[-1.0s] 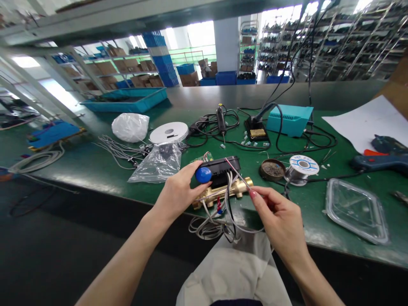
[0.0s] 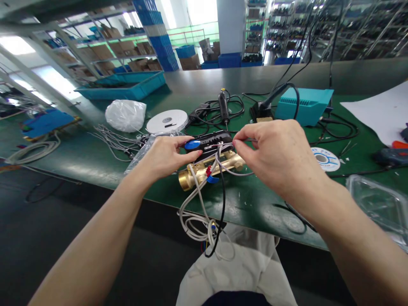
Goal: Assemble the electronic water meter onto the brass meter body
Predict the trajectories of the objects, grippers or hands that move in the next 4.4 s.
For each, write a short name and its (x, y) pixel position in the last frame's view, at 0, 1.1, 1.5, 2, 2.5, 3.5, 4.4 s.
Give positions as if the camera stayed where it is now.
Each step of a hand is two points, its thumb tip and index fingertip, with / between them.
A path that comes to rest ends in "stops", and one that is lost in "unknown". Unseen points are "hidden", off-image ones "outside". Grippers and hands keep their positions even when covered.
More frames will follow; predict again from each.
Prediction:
black meter housing with brass body: (209, 151) (206, 155) (207, 155) (206, 154) (211, 161) (218, 166) (216, 167)
grey sensor cable: (229, 144) (222, 141) (220, 141) (217, 147) (222, 162) (226, 166) (225, 169)
left hand: (200, 153)/(200, 146) (200, 154)/(199, 146) (200, 154)/(199, 146) (200, 154)/(199, 148) (205, 164)/(200, 147) (210, 177)/(204, 156) (209, 177)/(202, 156)
right hand: (238, 140)/(237, 148) (230, 135)/(230, 139) (227, 137)/(227, 140) (223, 146)/(225, 149) (230, 168)/(230, 172) (228, 170)/(225, 174) (229, 173)/(228, 175)

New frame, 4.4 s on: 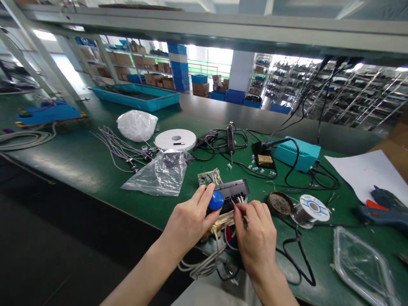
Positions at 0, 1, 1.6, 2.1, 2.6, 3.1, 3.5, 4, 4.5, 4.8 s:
black meter housing with brass body: (227, 200) (227, 198) (227, 201) (242, 207) (241, 199) (233, 200) (224, 190) (220, 184) stops
grey sensor cable: hidden hidden hidden (239, 246) (284, 218) (249, 217) (250, 197) (245, 183) (237, 176) (236, 179)
left hand: (218, 208)/(214, 186) (218, 207)/(214, 186) (212, 210)/(212, 189) (216, 215)/(232, 216) (239, 210)/(234, 209) (224, 206)/(219, 185) (219, 194)/(210, 181) (216, 184)/(208, 176) stops
right hand: (238, 208)/(236, 209) (235, 204)/(233, 207) (237, 213)/(233, 209) (240, 264)/(231, 256) (274, 240)/(274, 230) (257, 231)/(250, 219) (260, 206)/(251, 201) (258, 185)/(248, 184) (248, 179)/(240, 178) (247, 179)/(238, 177)

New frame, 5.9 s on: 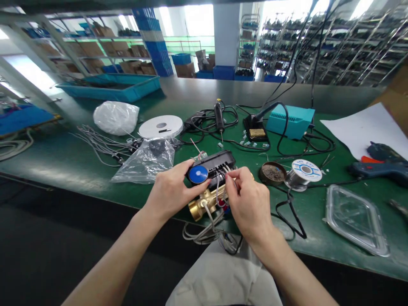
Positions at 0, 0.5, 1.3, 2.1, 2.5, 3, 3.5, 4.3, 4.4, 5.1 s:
black meter housing with brass body: (213, 173) (214, 178) (211, 177) (206, 184) (201, 191) (213, 190) (205, 195) (210, 187) (211, 188) (214, 191)
grey sensor cable: (218, 182) (218, 182) (218, 182) (218, 182) (214, 159) (218, 173) (215, 168) stops
grey sensor cable: (224, 174) (225, 180) (224, 178) (222, 180) (215, 183) (215, 183) (222, 197) (226, 170) (224, 171) (214, 170)
left hand: (207, 180)/(199, 164) (209, 186)/(201, 171) (207, 186)/(202, 171) (205, 204)/(209, 189) (212, 212)/(213, 199) (211, 220)/(216, 209) (211, 218)/(216, 208) (209, 214)/(214, 203) (209, 215)/(215, 205) (191, 207)/(198, 199)
right hand: (229, 178)/(229, 179) (230, 182)/(229, 187) (225, 183)/(223, 184) (230, 178)/(223, 179) (221, 183)/(224, 189) (225, 164)/(229, 172) (222, 198)/(221, 201) (223, 144)/(227, 151) (221, 144)/(225, 150) (240, 180)/(246, 194)

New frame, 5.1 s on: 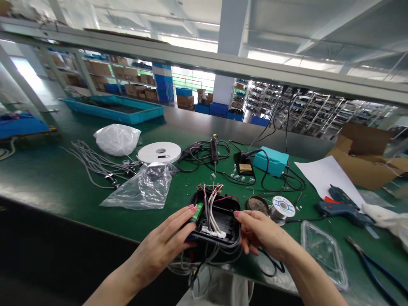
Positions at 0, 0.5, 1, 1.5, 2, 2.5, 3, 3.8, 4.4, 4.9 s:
black meter housing with brass body: (215, 221) (216, 219) (204, 217) stops
grey sensor cable: (211, 204) (211, 204) (206, 197) (209, 191) (218, 199) (214, 195) (211, 209) (213, 223) hidden hidden
green circuit board with LCD: (210, 188) (210, 188) (210, 188) (234, 187) (234, 204) (232, 205) (232, 207) stops
left hand: (188, 236)/(197, 228) (184, 211)/(199, 201) (211, 194)/(211, 187) (216, 186)/(213, 193) (226, 196)/(223, 205) (226, 191)/(221, 196) (222, 208)/(220, 214) (220, 215)/(224, 218) (215, 219)/(221, 220) (212, 221)/(220, 220)
right hand: (233, 212)/(236, 225) (227, 225)/(223, 239) (246, 185)/(246, 195) (235, 184)/(236, 195) (235, 202)/(237, 204) (233, 204)/(234, 205) (232, 205)/(235, 206) (233, 206)/(235, 207) (233, 207)/(235, 210) (246, 156)/(247, 159)

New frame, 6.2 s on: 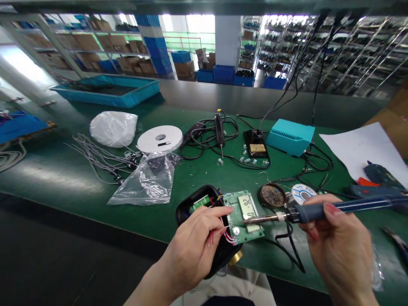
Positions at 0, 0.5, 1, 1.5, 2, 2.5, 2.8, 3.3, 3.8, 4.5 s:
blue soldering iron: (325, 210) (315, 210) (315, 212) (292, 191) (268, 193) (272, 194) (273, 195) (275, 197) (275, 200) (288, 202)
left hand: (217, 229)/(226, 233) (216, 232)/(226, 236) (218, 231)/(227, 235) (218, 231)/(228, 235) (214, 232)/(225, 230) (218, 231)/(230, 237) (222, 227)/(229, 236) (215, 229)/(228, 232) (221, 233)/(228, 242) (225, 228)/(233, 236)
right hand: (320, 204)/(312, 208) (309, 204)/(300, 206) (308, 207)/(299, 209) (280, 193)/(280, 175) (244, 211)/(255, 178) (243, 210)/(255, 179) (241, 210)/(253, 179) (241, 210)/(252, 179) (241, 208)/(252, 179) (269, 195)/(271, 170)

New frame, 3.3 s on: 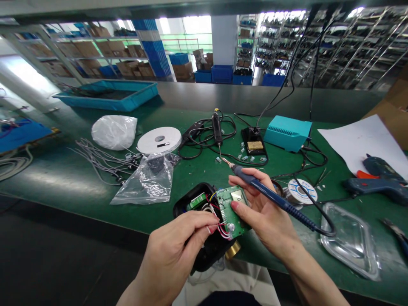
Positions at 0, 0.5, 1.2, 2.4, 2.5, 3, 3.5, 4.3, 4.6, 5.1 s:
green circuit board with LCD: (233, 211) (233, 211) (239, 207) stops
blue soldering iron: (264, 190) (264, 192) (278, 195) (316, 200) (314, 200) (310, 201) (319, 196) (268, 196) stops
left hand: (209, 223)/(221, 225) (215, 227)/(222, 235) (220, 222)/(227, 229) (221, 217)/(229, 226) (222, 217)/(229, 225) (223, 217)/(230, 225) (223, 218)/(228, 225) (215, 221)/(225, 215) (210, 212)/(216, 211) (214, 207)/(223, 210)
right hand: (234, 205)/(245, 174) (234, 203)/(244, 174) (261, 189)/(263, 165) (312, 197)/(298, 201) (310, 193)/(298, 202) (315, 188)/(297, 204) (326, 188)/(304, 193) (241, 200)/(249, 178) stops

